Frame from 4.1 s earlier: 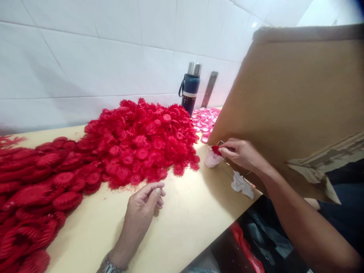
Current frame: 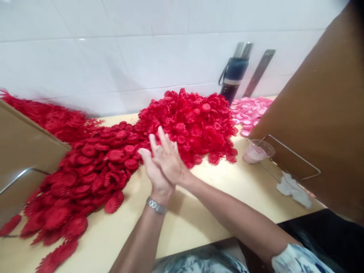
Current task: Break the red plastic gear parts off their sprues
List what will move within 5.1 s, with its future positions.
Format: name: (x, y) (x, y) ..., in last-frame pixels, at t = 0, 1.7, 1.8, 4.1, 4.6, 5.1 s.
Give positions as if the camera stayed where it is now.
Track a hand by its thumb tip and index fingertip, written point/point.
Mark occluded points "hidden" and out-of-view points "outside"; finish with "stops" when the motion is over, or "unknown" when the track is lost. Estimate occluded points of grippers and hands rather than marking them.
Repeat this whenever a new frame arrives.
stack of red gear-shaped pieces: hidden hidden (173, 169) hidden hidden (180, 183)
left hand: (140, 150)/(156, 134) (156, 147)/(171, 141) (157, 148)/(170, 146) (143, 147)/(160, 131) (144, 148)/(162, 133) unknown
right hand: (148, 148)/(155, 130) (163, 136)/(163, 122) (173, 127)/(165, 119) (159, 147)/(160, 131) (159, 146)/(158, 132) (162, 142)/(159, 132)

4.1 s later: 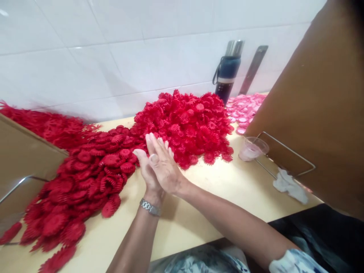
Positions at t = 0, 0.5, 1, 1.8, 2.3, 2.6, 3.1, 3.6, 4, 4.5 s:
stack of red gear-shaped pieces: hidden hidden (173, 185) (171, 169) (173, 169) (171, 168) (168, 167) (164, 165) (166, 165) (168, 174)
right hand: (149, 150)/(152, 133) (150, 148)/(150, 135) (154, 144)/(152, 135) (175, 168)/(166, 171) (159, 138)/(153, 137) (152, 158)/(148, 143) (164, 142)/(160, 130) (177, 152)/(173, 147) (178, 152)/(173, 150) (169, 168)/(170, 170)

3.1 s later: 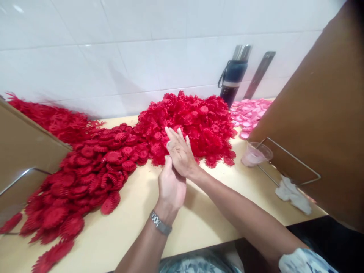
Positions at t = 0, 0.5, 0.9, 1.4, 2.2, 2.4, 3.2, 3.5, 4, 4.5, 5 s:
stack of red gear-shaped pieces: (170, 166) (166, 165) (168, 165) (169, 174) (169, 174) (168, 172) (168, 173) (170, 168) (170, 175) (169, 170) (169, 172)
left hand: (168, 152)/(177, 142) (174, 166)/(171, 155) (176, 163)/(174, 159) (169, 157)/(174, 169) (174, 162)/(172, 171) (166, 157)/(172, 170) (168, 159)/(172, 172) (172, 161)/(177, 163) (171, 160)/(173, 171) (175, 164)/(174, 168) (167, 157)/(172, 170)
right hand: (167, 142)/(164, 130) (180, 152)/(176, 147) (181, 153)/(176, 150) (171, 168)/(172, 170) (177, 157)/(175, 155) (173, 161)/(174, 165) (173, 161)/(177, 165) (193, 140)/(190, 134) (172, 165)/(173, 168) (186, 144)/(182, 140) (173, 163)/(173, 168)

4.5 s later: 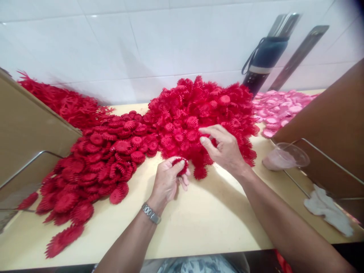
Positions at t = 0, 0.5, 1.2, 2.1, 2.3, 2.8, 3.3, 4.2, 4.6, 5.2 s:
stack of red gear-shaped pieces: (181, 167) (181, 169) (183, 167) (172, 161) (168, 161) (176, 162) (176, 165) (168, 163) (178, 171) (178, 164)
left hand: (189, 161)/(186, 165) (180, 152)/(184, 166) (190, 162)/(188, 168) (178, 155)/(177, 155) (175, 154)/(173, 154) (182, 158)/(181, 158) (182, 157)/(182, 161) (173, 153)/(170, 159) (181, 155)/(179, 167) (186, 160)/(184, 163)
right hand: (202, 139)/(198, 133) (186, 159)/(185, 164) (203, 138)/(201, 145) (202, 147)/(199, 144) (199, 169)/(194, 171) (209, 123)/(206, 114) (189, 149)/(187, 154) (207, 131)/(205, 132) (175, 164)/(181, 162) (185, 154)/(187, 153)

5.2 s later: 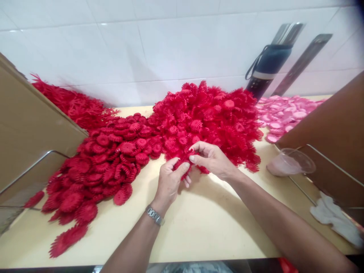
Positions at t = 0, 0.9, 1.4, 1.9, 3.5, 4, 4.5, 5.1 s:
stack of red gear-shaped pieces: (183, 167) (186, 163) (181, 164) (185, 168) (159, 164) (177, 172) (176, 171) (180, 174)
left hand: (191, 163)/(189, 166) (188, 162)/(186, 161) (187, 162)/(187, 161) (191, 164)/(189, 165) (167, 163)/(165, 162) (181, 162)/(182, 161) (186, 160)/(183, 166) (188, 160)/(185, 166)
right hand: (190, 156)/(192, 155) (189, 160)/(185, 150) (188, 157)/(189, 161) (188, 154)/(193, 170) unknown

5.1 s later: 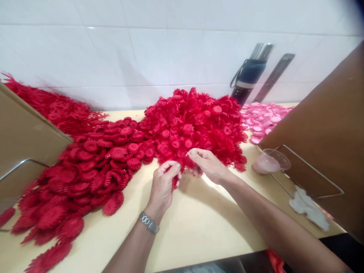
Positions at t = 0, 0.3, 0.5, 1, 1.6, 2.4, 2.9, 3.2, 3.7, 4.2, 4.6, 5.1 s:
stack of red gear-shaped pieces: (174, 178) (171, 174) (167, 170) (170, 176) (163, 166) (172, 170) (162, 170) (166, 174) (169, 170) (172, 170) (178, 170) (178, 171)
left hand: (181, 164)/(179, 170) (179, 163)/(178, 167) (178, 164)/(179, 165) (171, 158)/(176, 164) (167, 162)/(165, 156) (178, 163)/(176, 161) (173, 164)/(170, 164) (174, 165)/(170, 164) (173, 163)/(173, 161) (177, 163)/(176, 164) (181, 162)/(176, 173) (181, 163)/(177, 174)
right hand: (187, 151)/(193, 162) (189, 151)/(194, 157) (201, 133)/(204, 130) (196, 135)/(194, 136) (189, 154)/(184, 160) (178, 161)/(179, 169) (189, 152)/(182, 154) (187, 128)/(186, 123) (192, 138)/(187, 140) (216, 125)/(212, 130) (197, 144)/(195, 147) (196, 135)/(192, 136)

